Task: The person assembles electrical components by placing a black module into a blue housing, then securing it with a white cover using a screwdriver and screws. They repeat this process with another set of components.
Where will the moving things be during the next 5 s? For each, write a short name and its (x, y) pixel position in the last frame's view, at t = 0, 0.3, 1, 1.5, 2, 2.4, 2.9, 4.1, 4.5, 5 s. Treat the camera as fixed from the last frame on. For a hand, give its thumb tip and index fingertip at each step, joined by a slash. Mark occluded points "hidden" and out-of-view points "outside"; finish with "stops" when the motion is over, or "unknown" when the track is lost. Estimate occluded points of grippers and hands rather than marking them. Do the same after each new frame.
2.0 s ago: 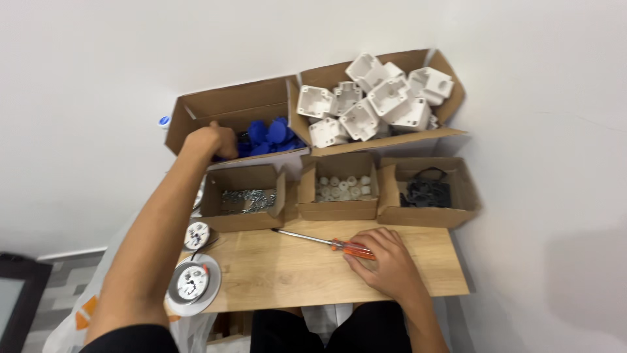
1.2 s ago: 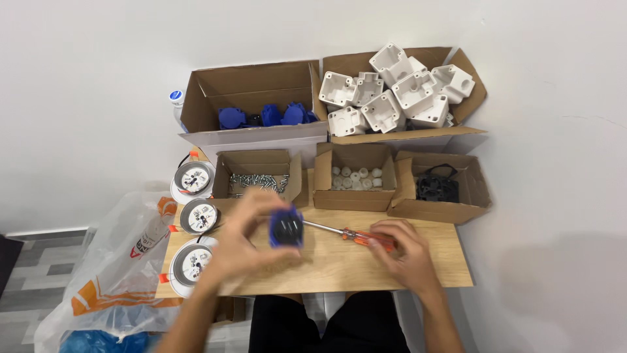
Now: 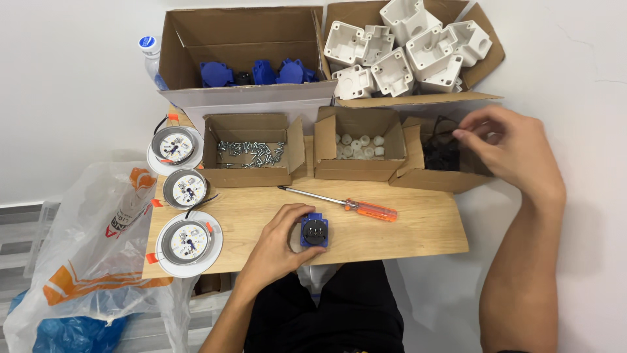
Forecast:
black rubber gasket: (446, 132) (416, 159) (312, 222) (309, 224) (309, 226) (309, 225) (309, 227) (312, 229) (309, 235) (315, 239)
left hand: (324, 249)/(315, 208) (323, 248)/(313, 208) (316, 250)/(304, 198) (315, 251)/(305, 201) (320, 245)/(306, 202) (309, 246)/(303, 225) (302, 244)/(302, 238) (304, 247)/(303, 240) (301, 241)/(299, 218) (305, 235)/(305, 227)
right hand: (454, 140)/(461, 139) (438, 160)/(441, 150) (327, 224)/(322, 224) (324, 232)/(319, 232) (324, 241)/(319, 238) (326, 238)/(321, 238) (328, 238)/(321, 240) (328, 223)/(321, 211) (321, 222)/(316, 218) (321, 226)/(318, 224)

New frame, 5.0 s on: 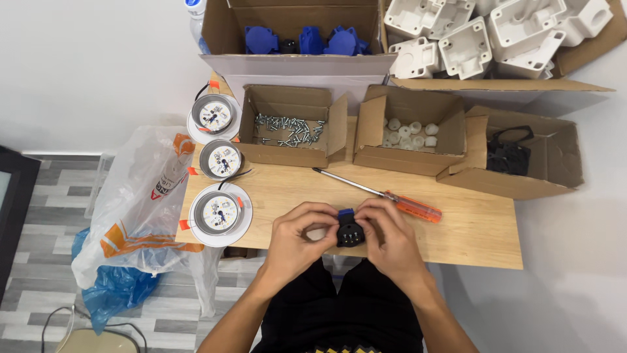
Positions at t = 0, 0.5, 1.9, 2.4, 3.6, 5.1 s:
blue socket housing with black core: (349, 229) (348, 225) (339, 208) (311, 212) (343, 222) (344, 220)
black rubber gasket: (349, 233) (348, 228) (341, 210) (316, 213) hidden hidden
white plastic junction box: (524, 22) (524, 22) (542, 76) (352, 220) (345, 233) (343, 231)
left hand: (339, 228)/(340, 220) (336, 220)/(336, 207) (324, 216)/(333, 183) (313, 229)/(304, 190) (349, 243)/(354, 211) (349, 246)/(353, 214)
right hand: (357, 220)/(354, 218) (359, 218)/(361, 203) (495, 106)/(576, 45) (338, 246)/(358, 199) (337, 242)/(351, 205) (401, 139)/(399, 136)

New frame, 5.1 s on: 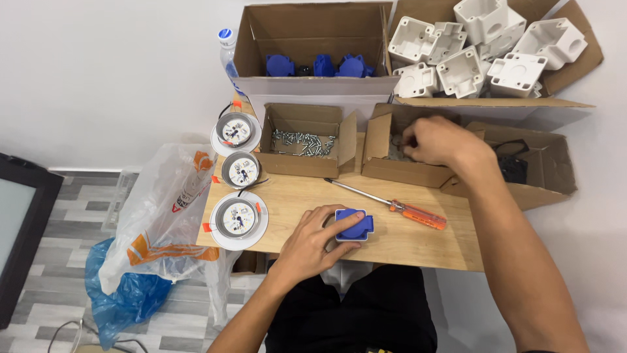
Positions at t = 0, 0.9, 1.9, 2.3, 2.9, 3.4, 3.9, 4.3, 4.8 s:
blue socket housing with black core: (353, 224) (353, 224) (343, 222) (340, 227) (345, 233) (343, 230) (351, 234) (348, 219) (347, 213)
small translucent white plug: hidden (414, 145) (368, 229) (366, 236) (370, 234) (368, 235) (368, 231) hidden hidden
left hand: (357, 247)/(361, 217) (357, 246)/(361, 215) (351, 248)/(346, 209) (349, 251)/(345, 213) (358, 256)/(352, 221) (356, 254)/(348, 216) (361, 256)/(361, 225) (356, 239)/(351, 204) (351, 236)/(344, 202)
right hand: (404, 152)/(403, 151) (423, 160)/(416, 146) (368, 235)/(365, 227) (366, 239)/(363, 233) (369, 228)/(371, 235) (369, 239)/(370, 227) (373, 221)/(375, 233) (395, 227)/(403, 237) (404, 227)/(406, 211)

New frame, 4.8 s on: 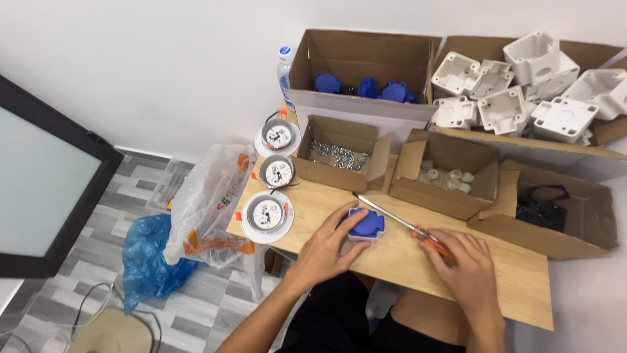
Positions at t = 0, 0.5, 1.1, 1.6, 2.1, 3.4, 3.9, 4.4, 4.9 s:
blue socket housing with black core: (366, 223) (365, 220) (365, 217) (365, 217) (365, 217) (365, 217) (364, 216) (364, 210) (363, 211)
white plastic junction box: (365, 232) (364, 230) (364, 226) (364, 226) (364, 226) (364, 226) (363, 224) stops
orange-handled screwdriver: (415, 230) (451, 183) (395, 153) (446, 175) (455, 230) (451, 236) (481, 218) (431, 183) (404, 171)
small silver screw: hidden hidden (347, 139) (356, 146) (341, 200) (343, 210) (367, 204) (372, 197) (367, 193)
left hand: (367, 244)/(365, 211) (368, 244)/(359, 204) (368, 238)/(360, 200) (330, 204)/(324, 180) (348, 203)/(349, 191) (344, 215)/(346, 209) (368, 225)/(359, 192) (368, 228)/(369, 199) (365, 227)/(369, 199)
right hand: (421, 248)/(426, 233) (454, 201)/(509, 186) (402, 156)/(415, 146) (457, 178)/(487, 172) (479, 241)/(513, 234) (480, 265)/(494, 248) (520, 223)/(526, 207) (442, 185)/(492, 140) (404, 170)/(429, 120)

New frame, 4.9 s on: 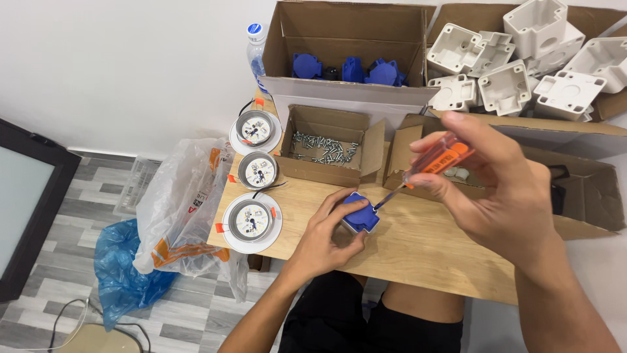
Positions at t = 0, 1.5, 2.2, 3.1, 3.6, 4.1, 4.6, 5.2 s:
orange-handled screwdriver: (413, 176) (398, 175) (397, 175) (396, 175) (394, 173) (395, 181) stops
right hand: (415, 178)/(450, 119) (407, 172)/(399, 114) (385, 182)/(408, 118) (402, 152)/(409, 110) (417, 149)/(414, 98) (409, 179)/(409, 110) (389, 181)/(396, 134) (396, 179)/(412, 131)

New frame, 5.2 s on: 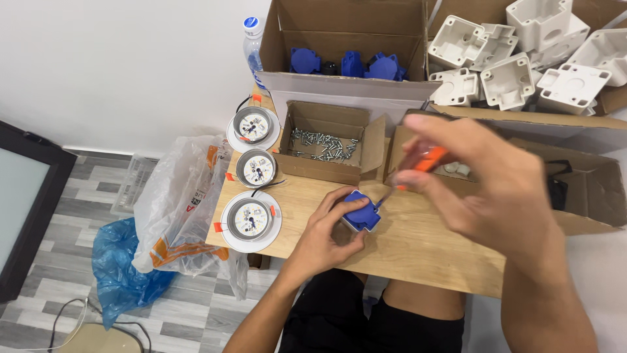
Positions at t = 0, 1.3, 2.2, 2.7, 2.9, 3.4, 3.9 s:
orange-handled screwdriver: (402, 178) (432, 131) (434, 196) (421, 204) (421, 207) (410, 202) (377, 202)
small silver screw: hidden hidden (326, 210) (332, 212) (333, 213) (358, 221) (352, 221)
left hand: (364, 232)/(367, 201) (366, 231)/(359, 198) (334, 216)/(325, 207) (338, 216)/(331, 211) (346, 219)/(337, 208) (362, 230)/(366, 207) (362, 230)/(365, 208)
right hand: (398, 176)/(415, 127) (458, 135)/(518, 115) (487, 197)/(535, 171) (477, 218)/(518, 183) (481, 220)/(527, 178) (440, 208)/(473, 166) (371, 222)/(395, 164)

